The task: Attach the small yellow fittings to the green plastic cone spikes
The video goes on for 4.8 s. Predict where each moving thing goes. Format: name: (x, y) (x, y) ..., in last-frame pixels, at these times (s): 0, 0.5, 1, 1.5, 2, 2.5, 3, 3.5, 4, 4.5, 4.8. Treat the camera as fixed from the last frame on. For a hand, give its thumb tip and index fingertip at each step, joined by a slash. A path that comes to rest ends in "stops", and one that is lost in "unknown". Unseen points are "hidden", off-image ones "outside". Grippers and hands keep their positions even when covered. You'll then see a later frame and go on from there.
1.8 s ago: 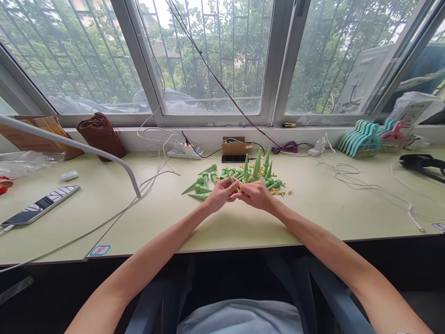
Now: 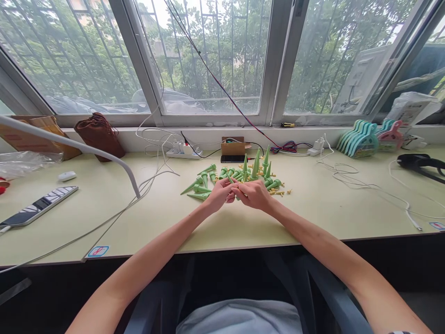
green plastic cone spike: (237, 193) (237, 193) (236, 189) (235, 189) (242, 183) (249, 177) (263, 165) (256, 164) (248, 174) (246, 182) (246, 182)
left hand: (242, 184)/(237, 186) (240, 184)/(236, 186) (237, 177)/(238, 186) (236, 177)/(239, 182) (239, 182)/(242, 190) (229, 177)/(236, 182) (239, 185)/(239, 189) (239, 190)/(240, 192) (239, 193)/(242, 195) (242, 199)/(247, 196) (243, 200)/(247, 197)
right hand: (235, 190)/(240, 194) (235, 188)/(244, 196) (235, 188)/(246, 194) (235, 190)/(239, 192) (237, 191)/(241, 195) (245, 179)/(255, 186) (258, 168)/(260, 173) (251, 170)/(250, 170) (245, 172)/(247, 177) (245, 175)/(250, 182) (245, 174)/(249, 172)

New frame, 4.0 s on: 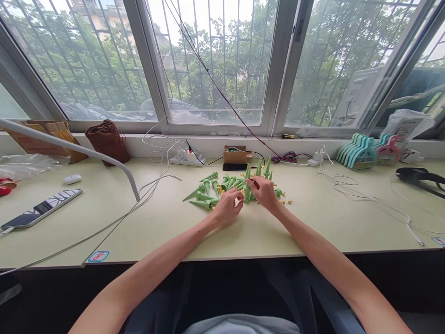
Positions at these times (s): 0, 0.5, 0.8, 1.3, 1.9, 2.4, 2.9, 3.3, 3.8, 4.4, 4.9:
green plastic cone spike: (211, 176) (211, 176) (211, 176) (212, 177) (213, 177) (214, 177) (231, 169) (229, 175) (229, 177) (228, 178) (227, 165)
left hand: (241, 201)/(244, 203) (244, 208)/(249, 205) (245, 208)/(249, 205) (220, 182)/(221, 181) (210, 181)/(210, 177) (214, 179)/(211, 181) (229, 171)/(227, 172) (230, 175)/(228, 177) (230, 177)/(227, 180) (230, 179)/(225, 182) (228, 168)/(224, 174)
right hand: (248, 181)/(249, 185) (247, 183)/(252, 190) (248, 182)/(251, 181) (233, 204)/(234, 206) (229, 210)/(230, 211) (229, 209)/(229, 209) stops

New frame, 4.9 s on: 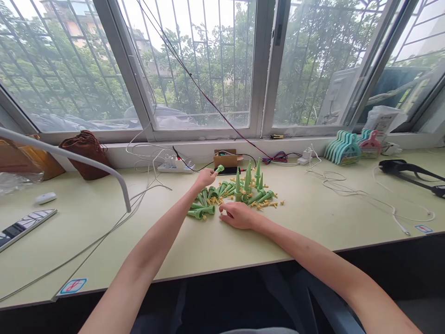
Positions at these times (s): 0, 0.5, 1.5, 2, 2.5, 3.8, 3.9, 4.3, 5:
green plastic cone spike: (218, 171) (226, 191) (222, 194) (231, 193) (231, 198) (217, 191) (218, 191) (220, 192) (221, 195)
left hand: (219, 173)/(215, 180) (228, 193)/(223, 201) (225, 195)/(221, 204) (230, 200)/(228, 203) (232, 204)/(233, 197) (222, 193)/(223, 193) (222, 193)/(223, 193) (224, 194)/(224, 194) (226, 197)/(226, 196)
right hand: (222, 217)/(221, 215) (227, 211)/(227, 214) (230, 209)/(233, 215) (234, 195)/(232, 189) (238, 190)/(236, 196) (229, 212)/(228, 212) (230, 211)/(229, 210) (228, 211)/(222, 206) (228, 212)/(227, 214)

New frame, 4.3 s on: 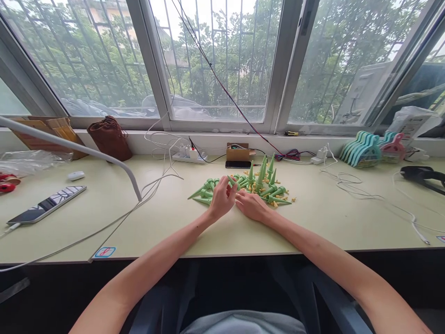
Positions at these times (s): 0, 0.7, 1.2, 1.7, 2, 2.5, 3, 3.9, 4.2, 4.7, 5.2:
small yellow fitting: hidden hidden hidden hidden (236, 194) (240, 189) (244, 184) (243, 187) stops
left hand: (236, 185)/(236, 185) (238, 187)/(237, 187) (239, 188)/(238, 187) (239, 188)/(239, 186) (234, 183)/(233, 179) (234, 182)/(233, 180) (243, 191)/(241, 190) stops
right hand: (238, 202)/(232, 197) (237, 203)/(236, 205) (238, 203)/(232, 203) (239, 203)/(233, 203) (238, 198)/(235, 199) (243, 191)/(239, 193) (247, 186)/(243, 185) stops

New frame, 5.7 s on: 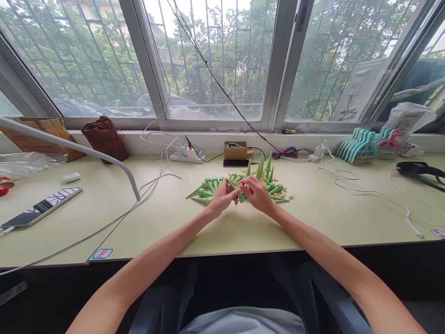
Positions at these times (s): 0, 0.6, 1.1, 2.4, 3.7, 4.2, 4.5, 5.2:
left hand: (243, 188)/(234, 187) (244, 190)/(235, 188) (244, 192)/(236, 189) (240, 192)/(239, 190) (240, 196)/(241, 184) (239, 191)/(235, 184) (239, 192)/(236, 186) (238, 196)/(240, 190)
right hand: (242, 187)/(239, 186) (241, 187)/(240, 189) (241, 187)/(241, 191) (243, 189)/(244, 195) (242, 188)/(240, 189) (240, 190)/(237, 188) (241, 189)/(241, 194) (243, 187)/(250, 196)

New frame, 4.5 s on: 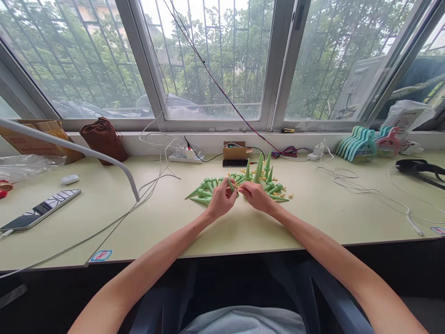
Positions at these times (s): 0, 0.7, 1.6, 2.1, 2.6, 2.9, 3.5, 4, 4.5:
green plastic cone spike: (232, 186) (236, 189) (239, 196) (238, 192) (237, 184) stops
left hand: (238, 192)/(235, 185) (237, 196)/(239, 190) (239, 188)/(237, 182) (239, 190)/(237, 186) (239, 189)/(235, 178) (232, 183)/(233, 185) (237, 184)/(234, 194) (240, 190)/(241, 188) (238, 189)/(235, 181)
right hand: (240, 189)/(241, 194) (242, 187)/(250, 196) (245, 184)/(249, 192) (245, 185)/(252, 194) (245, 184)/(250, 192) (246, 183)/(247, 190) (246, 184)/(247, 191) (245, 185)/(252, 194) (245, 184)/(246, 191)

